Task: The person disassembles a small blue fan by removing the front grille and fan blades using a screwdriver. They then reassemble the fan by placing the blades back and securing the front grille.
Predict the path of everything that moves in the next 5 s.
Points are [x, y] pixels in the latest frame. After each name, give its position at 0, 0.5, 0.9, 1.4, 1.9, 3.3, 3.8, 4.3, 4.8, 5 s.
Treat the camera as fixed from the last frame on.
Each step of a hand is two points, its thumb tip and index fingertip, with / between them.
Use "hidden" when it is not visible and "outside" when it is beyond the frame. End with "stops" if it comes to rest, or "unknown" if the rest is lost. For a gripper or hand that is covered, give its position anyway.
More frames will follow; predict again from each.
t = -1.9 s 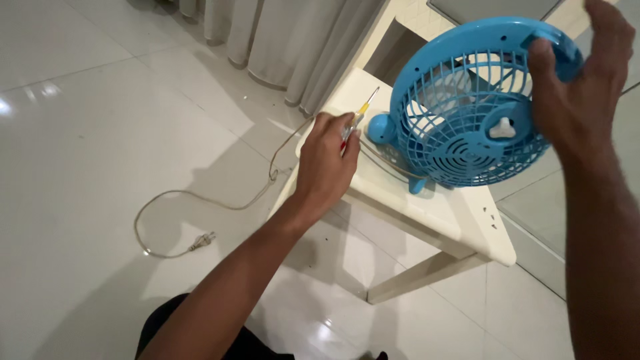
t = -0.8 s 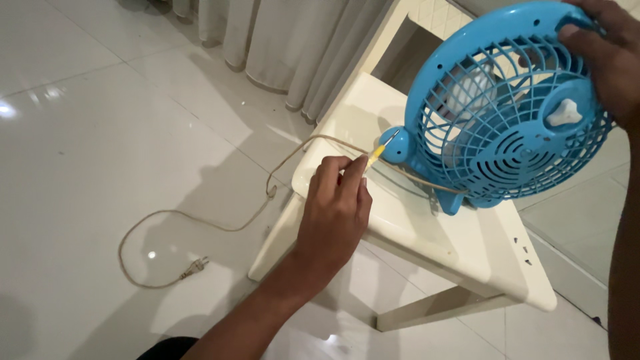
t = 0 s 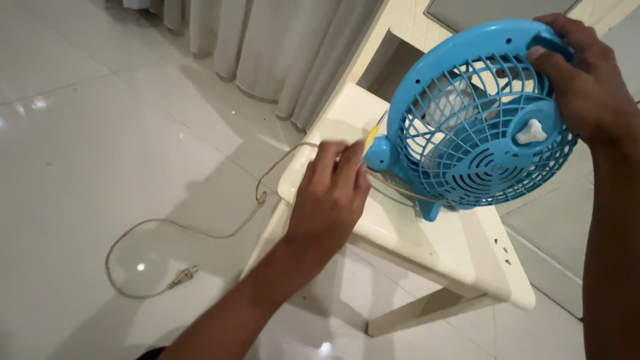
yellow-handled screwdriver: [372, 135] [408, 105] [417, 106] [409, 105] [415, 102] [419, 106] [417, 105] [422, 98] [419, 101] [418, 102]
blue fan body with blades: [480, 118] [483, 121] [484, 123] [481, 121] [479, 124] [490, 135] [482, 136] stops
left hand: [363, 169]/[363, 144] [393, 138]/[400, 115] [398, 143]/[410, 121] [387, 152]/[393, 117] [392, 139]/[407, 115] [399, 143]/[413, 128] [399, 148]/[413, 125] [405, 134]/[416, 119] [404, 125]/[410, 117] [427, 122]/[415, 120]
right hand: [532, 57]/[544, 24] [534, 68]/[554, 33] [527, 78]/[546, 36] [523, 76]/[543, 34] [516, 79]/[535, 38] [455, 59]/[484, 27] [437, 62]/[458, 41] [440, 59]/[461, 39] [437, 59]/[459, 37] [436, 64]/[457, 38]

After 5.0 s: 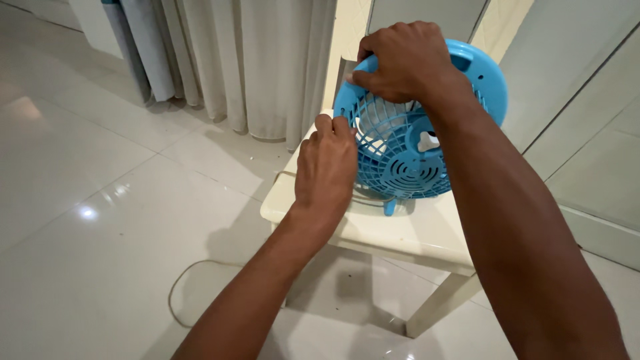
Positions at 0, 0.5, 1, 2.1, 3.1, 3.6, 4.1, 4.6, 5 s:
left hand: [351, 133]/[340, 134] [337, 142]/[331, 141] [331, 153]/[337, 137] [336, 150]/[342, 135] [333, 153]/[340, 144] [335, 141]/[329, 141] [332, 152]/[338, 141] [331, 144]/[331, 143] [335, 153]/[341, 138]

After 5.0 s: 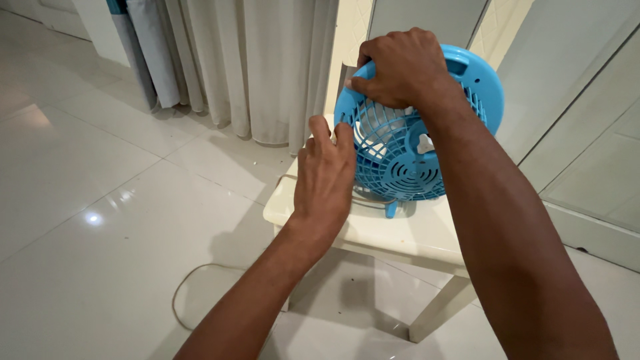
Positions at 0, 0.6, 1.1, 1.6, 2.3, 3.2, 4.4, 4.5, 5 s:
left hand: [334, 156]/[339, 141] [333, 148]/[332, 144] [329, 162]/[331, 152] [331, 156]/[336, 147] [329, 158]/[333, 149] [336, 151]/[334, 147] [331, 156]/[335, 149] [331, 158]/[335, 147] [327, 156]/[327, 142]

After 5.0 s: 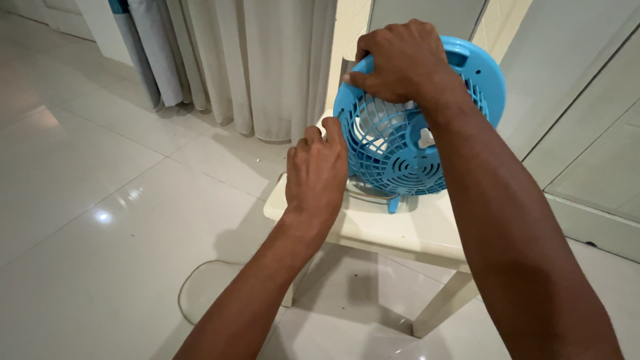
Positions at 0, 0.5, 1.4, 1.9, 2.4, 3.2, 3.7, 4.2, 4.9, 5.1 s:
yellow-handled screwdriver: hidden [334, 127] [337, 85] [367, 91] [371, 93] [369, 91] [365, 89] [371, 89] stops
blue fan body with blades: [415, 122] [412, 123] [412, 134] [415, 138] [423, 135] [425, 136] [423, 134] [425, 137] stops
left hand: [326, 149]/[325, 134] [335, 141]/[323, 147] [370, 113]/[357, 99] [391, 116]/[373, 113] [396, 116]/[382, 114] [403, 116]/[379, 115] [384, 109]/[382, 112] [391, 114]/[384, 117] [398, 115]/[387, 125] [401, 116]/[391, 125]
right hand: [352, 83]/[365, 58] [356, 86]/[371, 62] [374, 92]/[377, 83] [384, 86]/[391, 87] [475, 179]/[458, 165] [397, 223]/[422, 204] [348, 245]/[360, 227] [332, 196]/[325, 173] [332, 210]/[326, 184] [339, 236]/[345, 209]

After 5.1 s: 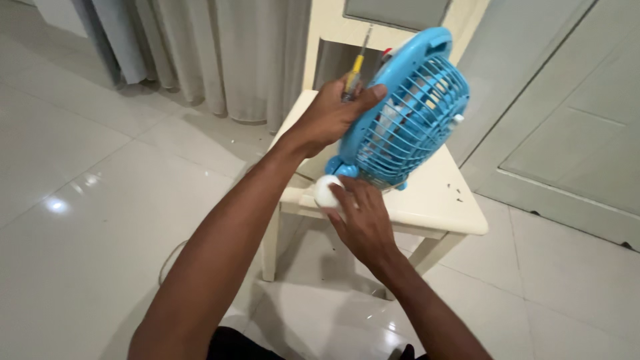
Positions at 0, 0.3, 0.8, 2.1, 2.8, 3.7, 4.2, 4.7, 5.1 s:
yellow-handled screwdriver: [357, 65] [349, 65] [343, 67] [346, 70] [377, 85] [397, 131] [401, 151] [400, 152] [380, 158]
blue fan body with blades: [408, 112] [421, 108] [426, 106] [425, 96] [399, 106] [375, 88] [377, 85] [384, 88] [422, 97]
blue front grille with cartoon face: [374, 80] [369, 77] [365, 78] [369, 73] [364, 86] [372, 89] [376, 88] [381, 88] [374, 93]
round white cap: [328, 190] [392, 205] [467, 134] hidden hidden hidden hidden hidden hidden
left hand: [383, 92]/[372, 102] [372, 88]/[367, 102] [367, 84]/[356, 104] [372, 87]/[358, 104] [403, 99]/[381, 108] [406, 146]/[393, 135] [397, 164]/[386, 150] [396, 163]/[382, 155] [386, 168]/[375, 146]
right hand: [325, 209]/[331, 183] [390, 220]/[407, 202] [467, 141]/[478, 134] [448, 122]/[470, 101] [412, 139]/[439, 118] [435, 119]/[426, 111] [411, 150]/[435, 117] [391, 193]/[433, 140] [398, 189]/[407, 166]

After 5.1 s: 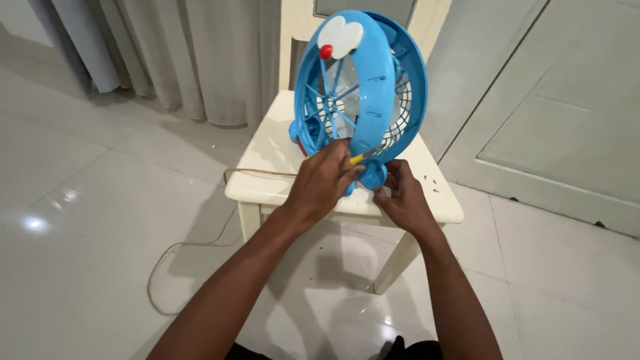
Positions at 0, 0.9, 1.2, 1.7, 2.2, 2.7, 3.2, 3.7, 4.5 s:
yellow-handled screwdriver: [355, 160] [332, 187] [317, 192] [204, 175] [163, 198] [187, 217] [206, 227] outside [378, 162]
blue fan body with blades: [388, 100] [389, 100] [378, 109] stops
blue front grille with cartoon face: [345, 97] [326, 102] [326, 100] [295, 123] [305, 161] [344, 180] [356, 207] [536, 243] [532, 217]
left hand: [361, 169]/[349, 148] [343, 190]/[322, 180] [344, 193]/[316, 189] [282, 187]/[241, 186] [230, 218]/[209, 213] [245, 244]/[229, 232] [275, 260]/[252, 249] outside/[541, 355] [392, 163]/[376, 166]
right hand: [376, 188]/[384, 165] [382, 185]/[398, 157] [394, 180]/[411, 158] [398, 194]/[405, 179] [396, 220]/[394, 202] [405, 250]/[400, 238] [408, 273]/[438, 250] [405, 322]/[437, 310] [503, 294]/[520, 279]

